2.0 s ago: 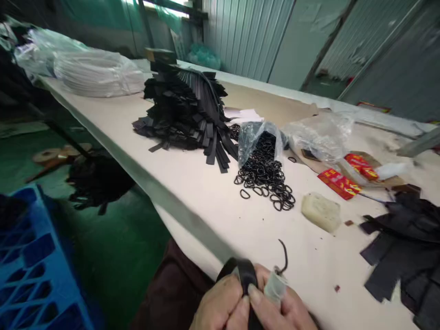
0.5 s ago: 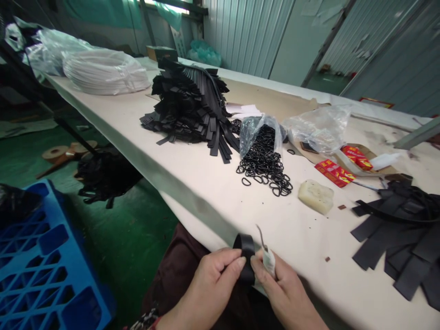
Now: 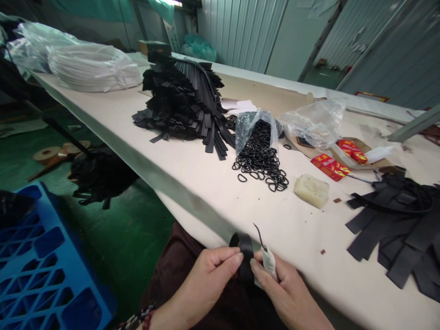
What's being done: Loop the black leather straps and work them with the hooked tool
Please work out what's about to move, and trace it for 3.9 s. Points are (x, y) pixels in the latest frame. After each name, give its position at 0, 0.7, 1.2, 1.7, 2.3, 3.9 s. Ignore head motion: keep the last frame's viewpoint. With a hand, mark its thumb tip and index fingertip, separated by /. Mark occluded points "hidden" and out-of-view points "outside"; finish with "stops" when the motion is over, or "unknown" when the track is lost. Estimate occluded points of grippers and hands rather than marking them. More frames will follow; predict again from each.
hooked tool with white handle: (269, 262) (279, 255) (308, 265) (347, 257) (333, 250) hidden
black leather strap: (244, 252) (255, 252) (284, 265) (327, 275) (306, 263) hidden
left hand: (246, 255)/(261, 268) (251, 248)/(262, 250) (288, 264)/(291, 266) (311, 255)/(302, 263) (293, 255)/(306, 257) unknown
right hand: (252, 259)/(250, 270) (261, 254)/(254, 258) (292, 262)/(279, 272) (336, 259)/(319, 275) (324, 254)/(313, 275) unknown

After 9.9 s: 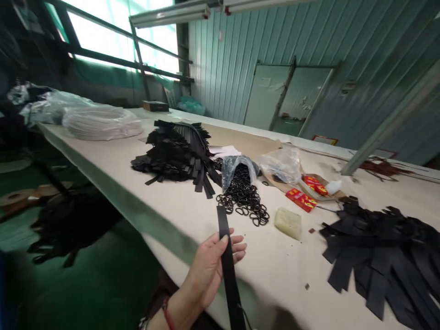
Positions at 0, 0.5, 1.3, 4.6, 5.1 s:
hooked tool with white handle: hidden (281, 277) (244, 213) hidden hidden
black leather strap: (229, 268) (229, 267) (209, 254) (228, 269) (212, 262)
left hand: (231, 235)/(234, 230) (237, 254)/(244, 260) (213, 225)/(223, 232) (228, 270)/(230, 259) (216, 260)/(222, 252)

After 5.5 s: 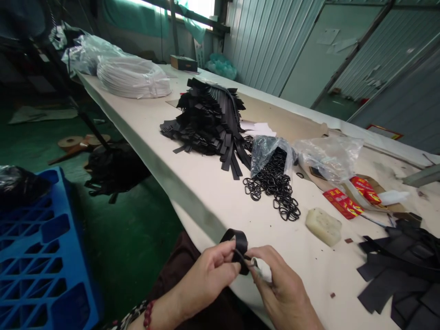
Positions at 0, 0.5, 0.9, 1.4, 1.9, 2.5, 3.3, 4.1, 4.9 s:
hooked tool with white handle: (261, 269) (266, 255) (263, 269) hidden hidden hidden (353, 315) (331, 288) (310, 279)
black leather strap: (239, 246) (236, 250) (241, 247) (250, 249) (246, 250) (246, 255) (249, 251) (256, 254) (249, 260)
black D-ring: (239, 275) (234, 277) (241, 276) (249, 276) (246, 279) hidden hidden hidden hidden
left hand: (248, 265)/(259, 250) (246, 258)/(256, 249) (247, 256)/(255, 252) (254, 261)/(263, 251) (253, 264)/(261, 251) (249, 269)/(257, 257) (239, 272)/(252, 261) (251, 281)/(265, 279) (250, 276)/(261, 294)
right hand: (256, 266)/(243, 258) (247, 253)/(244, 252) (257, 259)/(247, 259) (266, 268)/(253, 263) (254, 275)/(245, 271) (255, 282)/(247, 277) outside/(317, 286) (313, 262)/(284, 274) (281, 250)/(266, 272)

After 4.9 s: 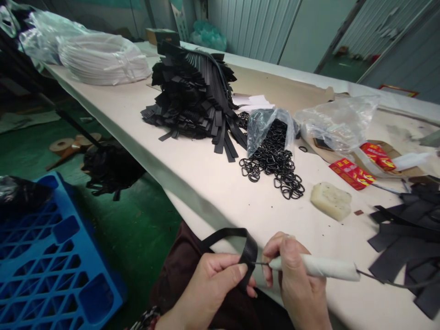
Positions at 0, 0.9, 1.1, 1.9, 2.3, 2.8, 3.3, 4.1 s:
hooked tool with white handle: (318, 267) (288, 289) (281, 279) (286, 282) (290, 289) (288, 292) outside (298, 284)
black leather strap: (247, 247) (252, 255) (250, 254) (250, 262) (254, 270) (253, 274) (260, 289) (259, 280)
black D-ring: hidden hidden hidden hidden hidden outside (258, 296) (262, 255)
left hand: (248, 265)/(262, 283) (255, 272)/(266, 277) (250, 271)/(263, 288) (246, 272)/(259, 255) (256, 290)/(270, 271) (261, 297)/(274, 284) (255, 279)/(273, 281) (259, 284)/(266, 271)
right hand: (281, 236)/(265, 260) (255, 269)/(265, 291) (252, 269)/(266, 288) (256, 273)/(252, 288) (260, 281)/(264, 304) (261, 285)/(266, 311) (271, 298)/(260, 282) (268, 277)/(264, 295)

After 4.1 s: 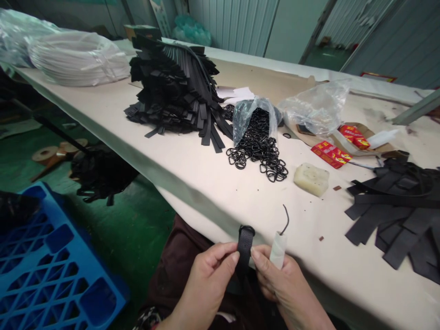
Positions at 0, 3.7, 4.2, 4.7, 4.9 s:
hooked tool with white handle: (278, 250) (234, 130) (247, 165) (266, 211) (251, 172)
black leather strap: hidden hidden (222, 198) (210, 203) (204, 204)
right hand: (251, 247)/(250, 265) (233, 141)/(232, 146) unknown

